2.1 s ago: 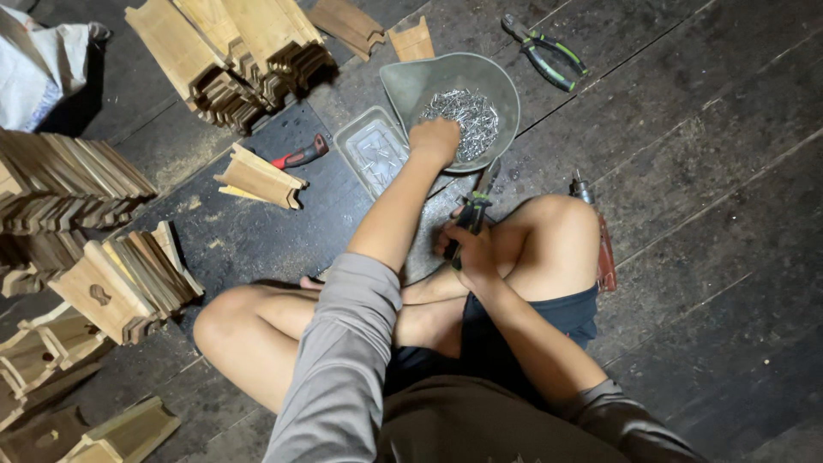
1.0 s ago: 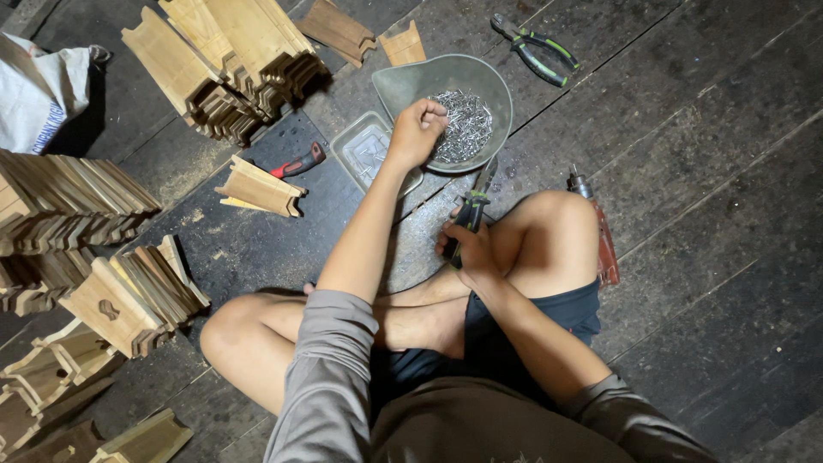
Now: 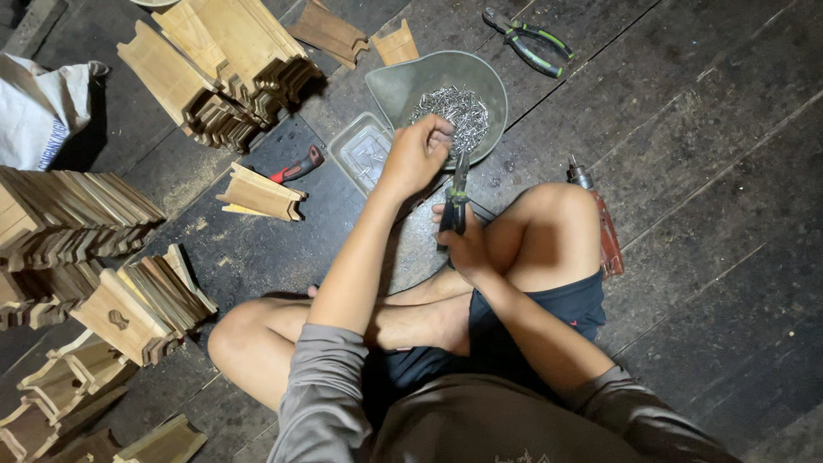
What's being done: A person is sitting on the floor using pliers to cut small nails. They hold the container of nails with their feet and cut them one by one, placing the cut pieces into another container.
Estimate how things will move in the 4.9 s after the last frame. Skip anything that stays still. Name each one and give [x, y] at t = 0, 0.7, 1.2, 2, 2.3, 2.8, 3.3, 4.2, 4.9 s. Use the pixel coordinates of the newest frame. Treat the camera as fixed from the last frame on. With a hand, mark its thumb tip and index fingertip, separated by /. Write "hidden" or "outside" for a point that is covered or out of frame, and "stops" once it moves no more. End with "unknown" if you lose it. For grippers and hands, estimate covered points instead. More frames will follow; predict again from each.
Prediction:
green and black combination pliers: [457, 197] [453, 199] [451, 200] [455, 197] [449, 198] [443, 202] [441, 206] [446, 202] [463, 199]
few small steel nails: [446, 138] [444, 157] [443, 159] [447, 157] [442, 159] [432, 163] [425, 168] [434, 171] hidden
left hand: [446, 149]/[453, 135] [445, 168]/[448, 158] [444, 164]/[444, 157] [446, 160]/[446, 154] [443, 162]/[446, 157] [432, 168]/[436, 162] [426, 178]/[428, 169] [436, 175]/[439, 170] [398, 148]/[403, 135]

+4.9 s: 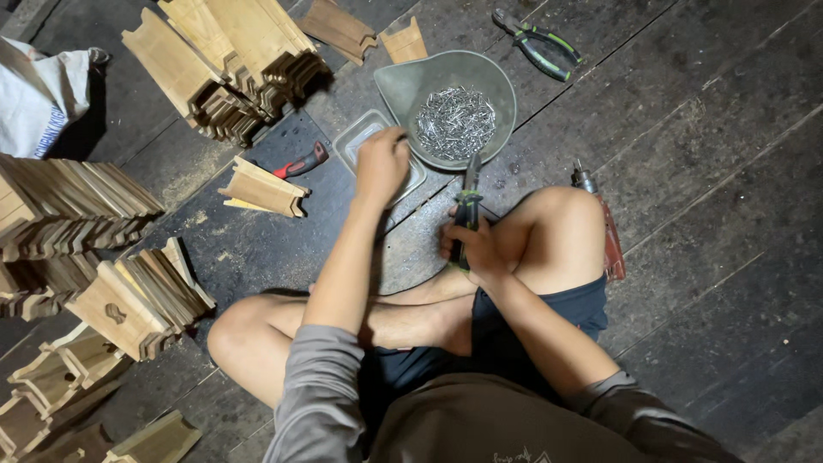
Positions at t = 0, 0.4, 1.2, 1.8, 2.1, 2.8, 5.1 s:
few small steel nails: hidden hidden [453, 129] [457, 153] [456, 158] [448, 165] hidden
left hand: [403, 147]/[409, 133] [446, 136]/[449, 139] [453, 133]/[460, 124] [460, 153]/[456, 145] [459, 161]/[456, 153] [450, 167]/[447, 164] unknown
right hand: [441, 229]/[447, 213] [451, 219]/[459, 206] [448, 228]/[454, 205] [443, 240]/[441, 211] [443, 244]/[440, 211] [432, 242]/[439, 217] [332, 367]/[339, 337]

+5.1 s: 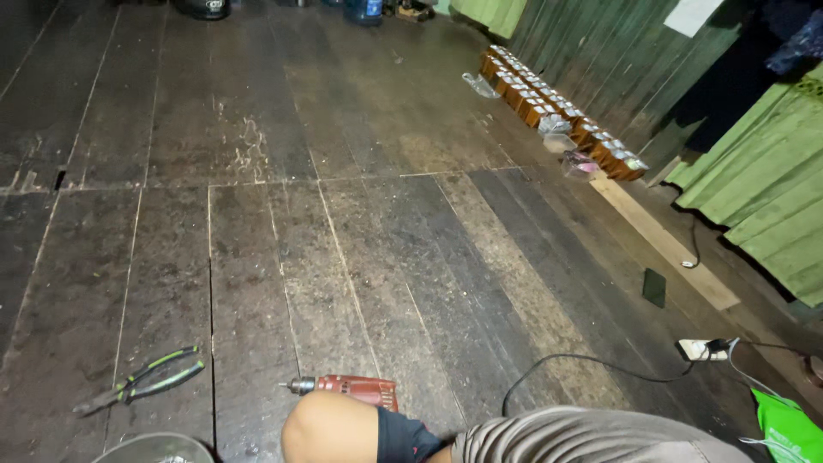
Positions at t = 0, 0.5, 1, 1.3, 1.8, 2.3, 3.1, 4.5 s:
green and black combination pliers: hidden [402, 270] [418, 254] [423, 252] [430, 242] [429, 241] [437, 238] [434, 237]
few small steel nails: hidden hidden [406, 220] [412, 220] [419, 209] hidden hidden hidden
right hand: [324, 430]/[327, 398] [392, 319]/[396, 298] [413, 294]/[411, 266] [415, 290]/[415, 271] [408, 282]/[413, 269] [407, 275]/[414, 261] [414, 266]/[419, 252] [410, 269]/[416, 251]

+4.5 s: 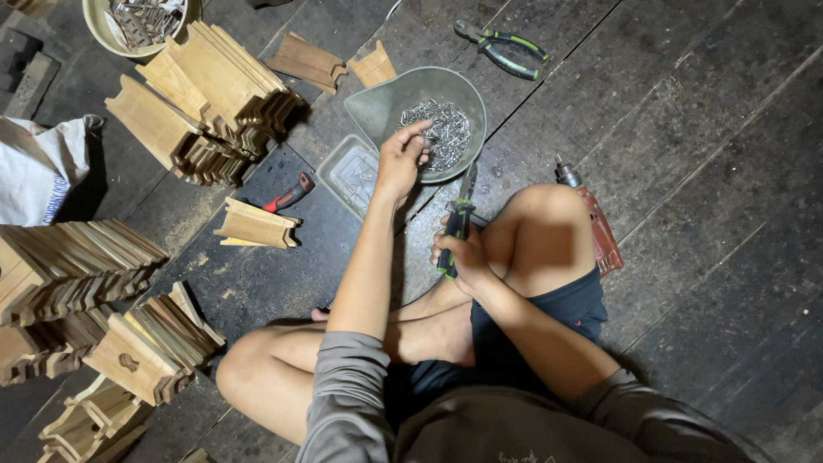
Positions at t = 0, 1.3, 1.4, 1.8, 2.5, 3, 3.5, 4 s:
green and black combination pliers: [462, 208] [451, 209] [446, 211] [447, 209] [444, 215] [449, 216] [444, 219] [440, 218]
few small steel nails: [426, 138] [434, 168] [436, 168] [439, 177] [433, 183] [417, 182] [401, 181] [429, 182]
left hand: [418, 138]/[427, 123] [435, 172]/[438, 167] [434, 172]/[438, 168] [436, 177]/[441, 173] [431, 184]/[435, 177] [375, 197]/[378, 192] [405, 180]/[401, 175] [430, 179]/[423, 177]
right hand: [433, 241]/[441, 222] [435, 252]/[437, 224] [432, 254]/[437, 224] [432, 250]/[436, 229] [423, 252]/[429, 245] [425, 251]/[430, 236] [425, 258]/[426, 236] [426, 262]/[429, 239]

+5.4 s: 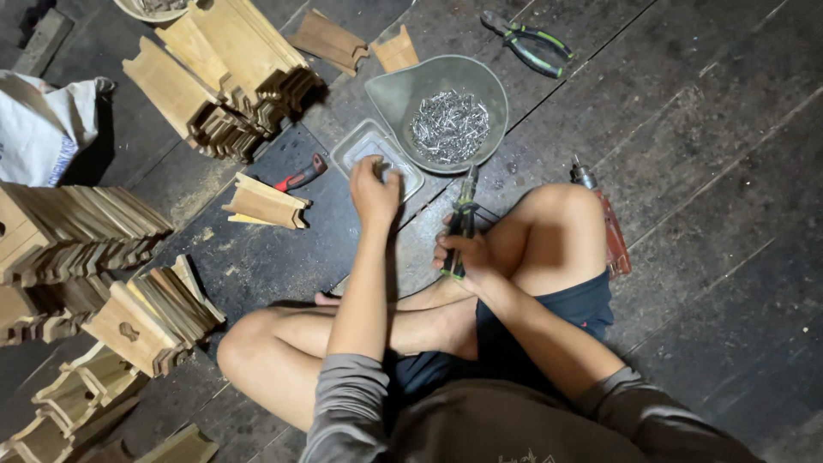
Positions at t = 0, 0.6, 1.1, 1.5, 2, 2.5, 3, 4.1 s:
green and black combination pliers: [464, 210] [469, 207] [462, 207] [455, 210] [447, 214] [455, 209] stops
few small steel nails: hidden hidden [454, 152] [451, 166] [440, 165] [447, 168] [451, 176] [441, 171]
left hand: [394, 172]/[382, 162] [439, 144]/[440, 145] [455, 154]/[460, 148] [451, 169]/[453, 161] [442, 176]/[447, 159] [449, 178]/[447, 158] [454, 178]/[449, 172] [442, 170]/[427, 168]
right hand: [437, 240]/[443, 223] [443, 236]/[451, 220] [442, 246]/[445, 213] [436, 252]/[439, 232] [437, 256]/[437, 228] [436, 251]/[438, 235] [439, 248]/[444, 240] [430, 241]/[438, 227]

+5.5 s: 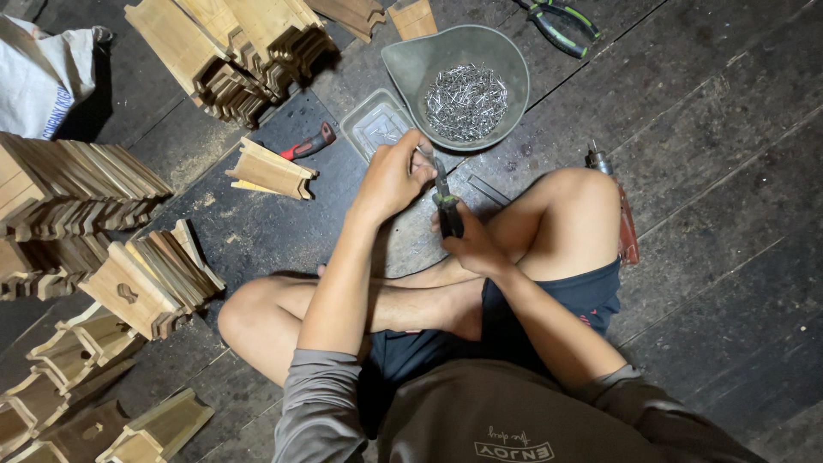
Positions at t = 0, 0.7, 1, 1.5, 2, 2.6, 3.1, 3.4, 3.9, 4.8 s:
green and black combination pliers: [445, 202] [459, 197] [485, 186] [493, 185] [496, 183] [471, 187] [464, 198] stops
few small steel nails: hidden hidden hidden hidden hidden [448, 130] [459, 165] [455, 167] [455, 174] [441, 164]
left hand: [434, 175]/[431, 153] [450, 165]/[441, 152] [408, 152]/[408, 143] [446, 106]/[444, 94] [455, 111]/[464, 107] [453, 134]/[445, 126] [461, 167]/[449, 167] [453, 172]/[441, 171] [458, 175]/[446, 178] [442, 162]/[432, 161]
right hand: [437, 242]/[435, 211] [441, 229]/[446, 221] [454, 216]/[459, 208] [466, 209]/[474, 196] [466, 205]/[473, 197] [453, 225]/[458, 204] [451, 237]/[457, 215] [450, 242]/[448, 210] [455, 242]/[450, 219] [438, 240]/[443, 220]

